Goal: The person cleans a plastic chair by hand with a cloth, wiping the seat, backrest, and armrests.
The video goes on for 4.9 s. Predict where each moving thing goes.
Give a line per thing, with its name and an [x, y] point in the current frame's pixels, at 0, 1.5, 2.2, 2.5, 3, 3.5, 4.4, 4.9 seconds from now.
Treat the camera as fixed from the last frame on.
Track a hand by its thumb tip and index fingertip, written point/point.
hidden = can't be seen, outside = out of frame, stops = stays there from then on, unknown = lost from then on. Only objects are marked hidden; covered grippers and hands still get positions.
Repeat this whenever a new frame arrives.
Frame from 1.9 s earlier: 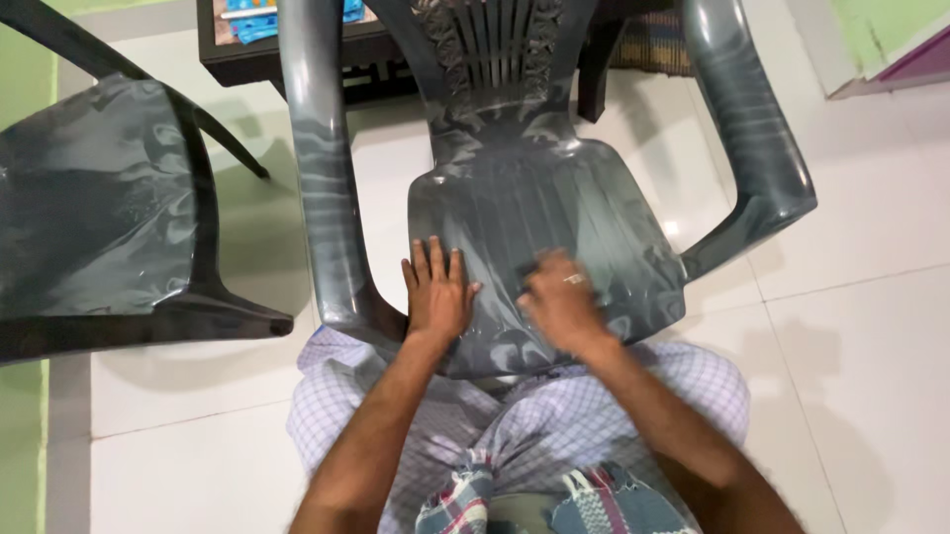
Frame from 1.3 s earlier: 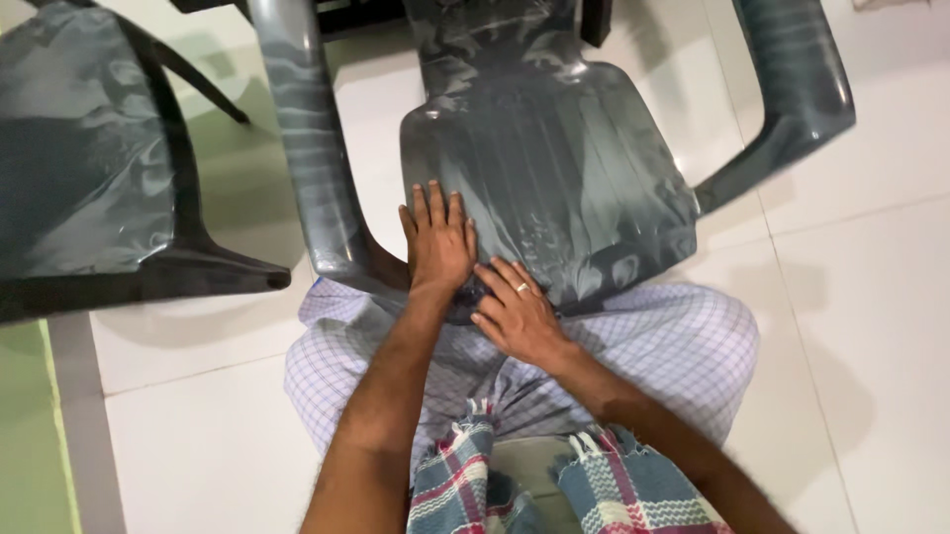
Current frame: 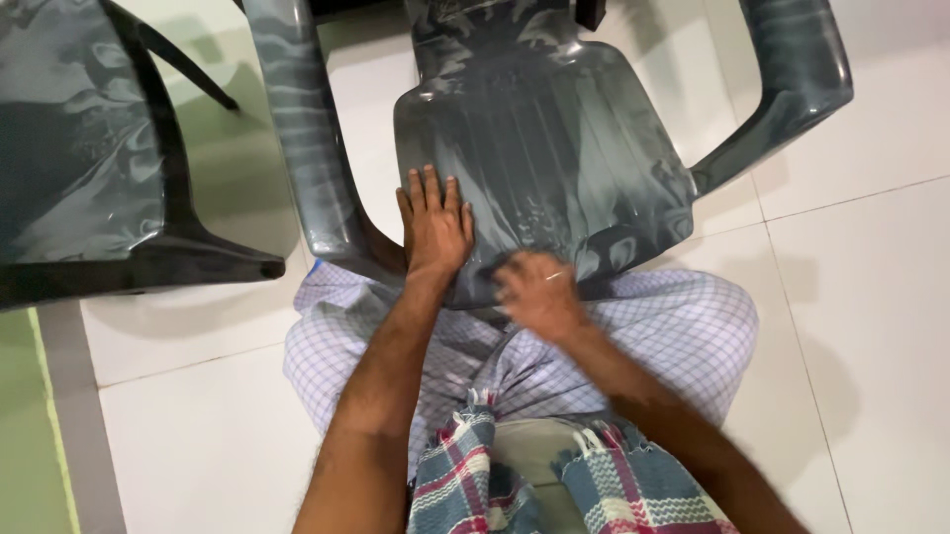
dark cleaning cloth: [502, 271] [543, 245] [427, 238] [407, 154] [400, 188] [411, 114] [430, 203] [416, 166]
left hand: [468, 206]/[450, 177] [458, 224]/[446, 172] [508, 297]/[509, 284] [515, 299]/[514, 277] [509, 304]/[507, 283] [508, 292]/[495, 282] [412, 210]/[383, 191] [410, 211]/[380, 194]
right hand: [504, 297]/[503, 271] [525, 260]/[544, 227] [426, 258]/[417, 239] [400, 163]/[401, 150] [404, 206]/[392, 187] [408, 132]/[412, 115] [448, 217]/[433, 203] [419, 173]/[415, 159]

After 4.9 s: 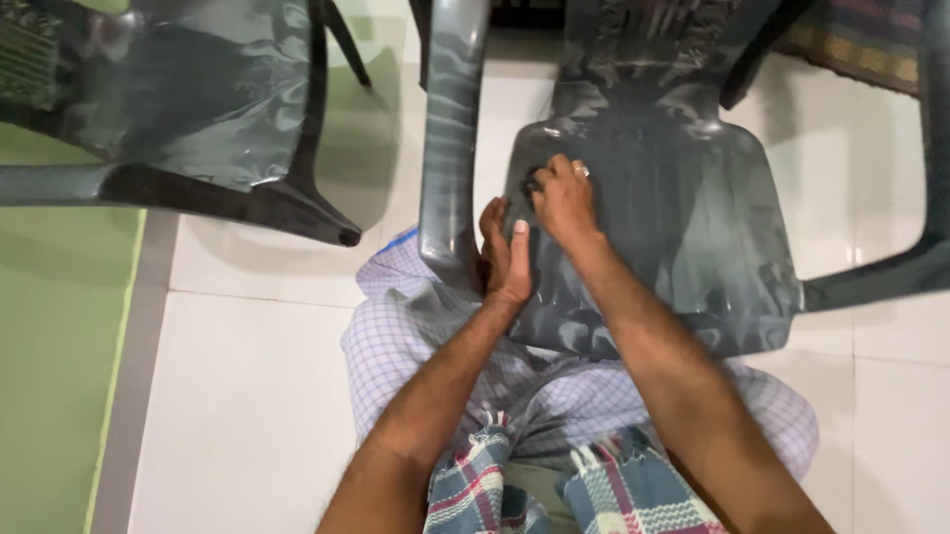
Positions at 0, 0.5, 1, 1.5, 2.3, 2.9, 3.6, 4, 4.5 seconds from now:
dark cleaning cloth: [534, 184] [553, 267] [553, 289] [569, 129] [556, 211] [569, 226] [587, 158] [584, 187] [574, 226]
left hand: [521, 226]/[496, 200] [527, 227]/[505, 199] [528, 222]/[511, 202] [537, 227]/[518, 203] [535, 223]/[517, 203] [533, 231]/[532, 201] [556, 236]/[548, 203] stops
right hand: [535, 192]/[536, 178] [543, 296]/[543, 274] [549, 307]/[551, 296] [560, 138]/[565, 131] [556, 217]/[560, 210] [571, 233]/[574, 222] [577, 165]/[584, 156] [575, 192]/[582, 183] [571, 233]/[579, 228]

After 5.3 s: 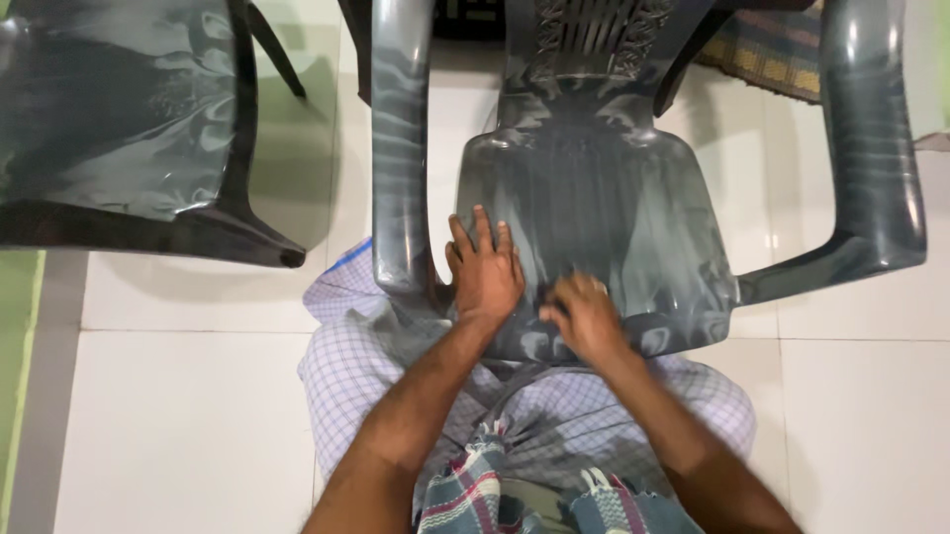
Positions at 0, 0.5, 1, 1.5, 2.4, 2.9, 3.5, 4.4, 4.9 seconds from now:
dark cleaning cloth: [551, 298] [556, 195] [551, 234] [565, 254] [589, 293] [571, 138] [591, 305] [599, 276] [597, 211]
left hand: [514, 253]/[501, 223] [530, 253]/[503, 218] [528, 253]/[501, 218] [539, 258]/[500, 218] [539, 257]/[526, 224] [539, 256]/[530, 222] [553, 261]/[525, 220] stops
right hand: [543, 314]/[554, 301] [547, 199]/[556, 193] [545, 240]/[556, 235] [561, 260]/[567, 255] [578, 305]/[586, 292] [560, 147]/[571, 140] [585, 320]/[594, 313] [595, 286]/[604, 273] [595, 217]/[602, 210]

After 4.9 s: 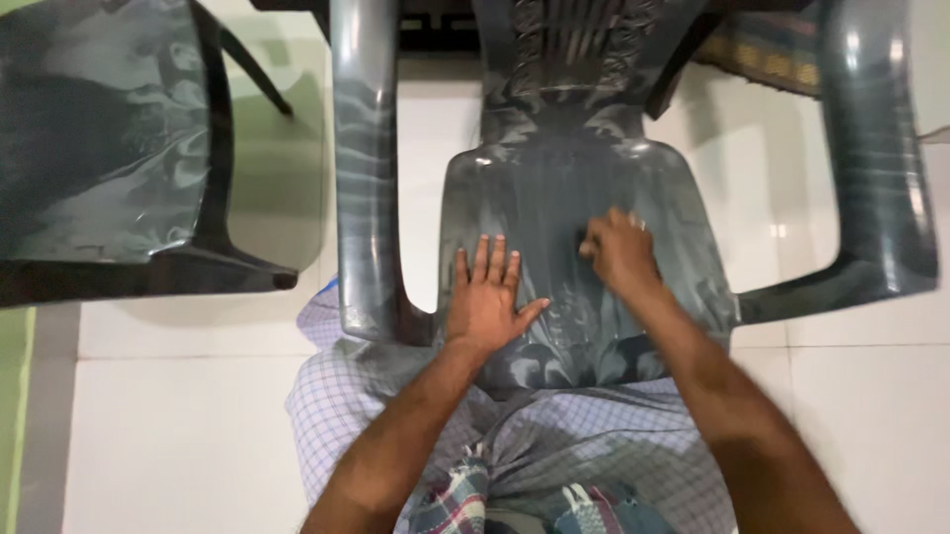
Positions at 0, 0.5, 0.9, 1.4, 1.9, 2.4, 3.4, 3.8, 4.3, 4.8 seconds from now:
dark cleaning cloth: [588, 239] [569, 212] [627, 325] [590, 152] [636, 334] [610, 154] [616, 167] [629, 255] [634, 233] [633, 200]
left hand: [546, 301]/[513, 250] [547, 299]/[514, 246] [548, 299]/[513, 246] [546, 298]/[514, 248] [551, 300]/[517, 249] [550, 299]/[519, 248] [553, 298]/[522, 244] [548, 294]/[515, 242] [554, 301]/[547, 263] [562, 312]/[549, 267]
right hand: [585, 246]/[593, 239] [562, 223]/[573, 213] [619, 339]/[629, 328] [572, 166]/[586, 157] [629, 345]/[640, 335] [602, 164]/[613, 161] [614, 173]/[619, 165] [626, 264]/[636, 255] [630, 244]/[639, 231] [623, 211]/[637, 200]

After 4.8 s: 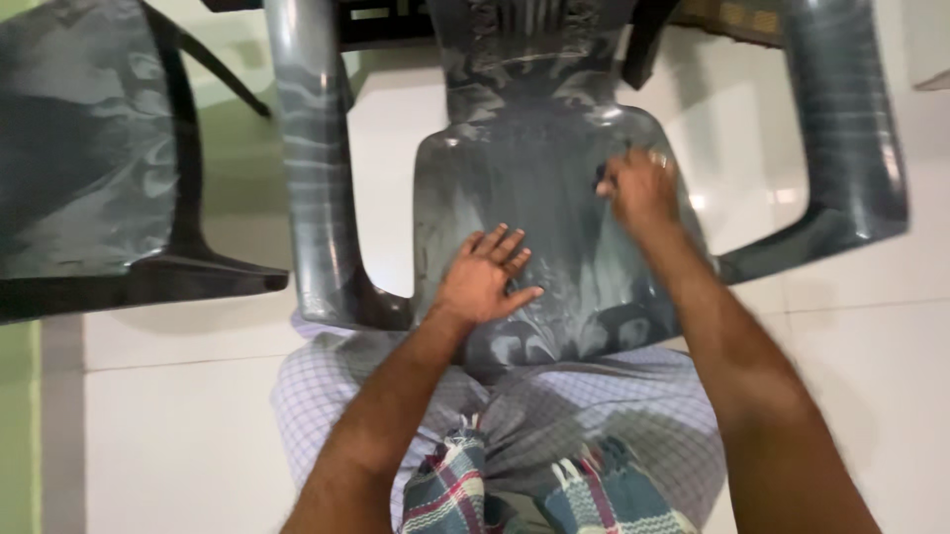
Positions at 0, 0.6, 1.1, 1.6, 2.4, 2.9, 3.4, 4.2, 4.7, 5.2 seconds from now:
dark cleaning cloth: [606, 175] [650, 245] [607, 132] [669, 255] [496, 123] [446, 109] [608, 211] [566, 294] [545, 354] [545, 328]
left hand: [536, 294]/[523, 250] [539, 291]/[524, 247] [537, 293]/[524, 251] [543, 294]/[529, 249] [539, 296]/[526, 253] [526, 291]/[520, 255] [530, 268]/[527, 243] stops
right hand: [596, 187]/[609, 175] [649, 253]/[656, 246] [598, 145]/[608, 132] [653, 266]/[666, 251] [490, 150]/[508, 119] [439, 130]/[461, 110] [602, 211]/[625, 197] [553, 323]/[563, 315] [601, 345]/[606, 343] [534, 334]/[547, 328]

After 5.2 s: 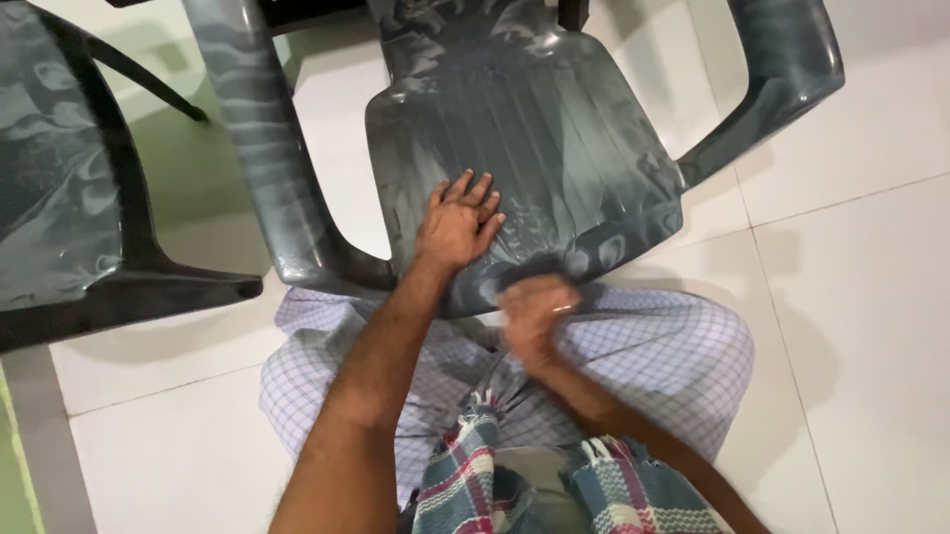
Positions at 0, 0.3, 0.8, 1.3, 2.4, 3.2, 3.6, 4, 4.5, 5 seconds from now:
dark cleaning cloth: [525, 279] [464, 295] [701, 133] [693, 164] [799, 115] [729, 147] [732, 131] [726, 159] [574, 215] [361, 246]
left hand: [499, 218]/[494, 195] [498, 221]/[496, 198] [500, 217]/[496, 193] [504, 216]/[499, 193] [501, 215]/[496, 190] [501, 214]/[496, 190] [502, 214]/[496, 189] [503, 212]/[497, 188] [389, 178]/[384, 122] [292, 146]/[253, 124]
right hand: [516, 287]/[528, 279] [466, 321]/[474, 319] [704, 127]/[707, 132] [666, 181]/[675, 173] [812, 105]/[815, 103] [752, 134]/[763, 139] [758, 125]/[765, 124] [774, 136]/[753, 136] [548, 234]/[569, 222] [349, 268]/[369, 252]

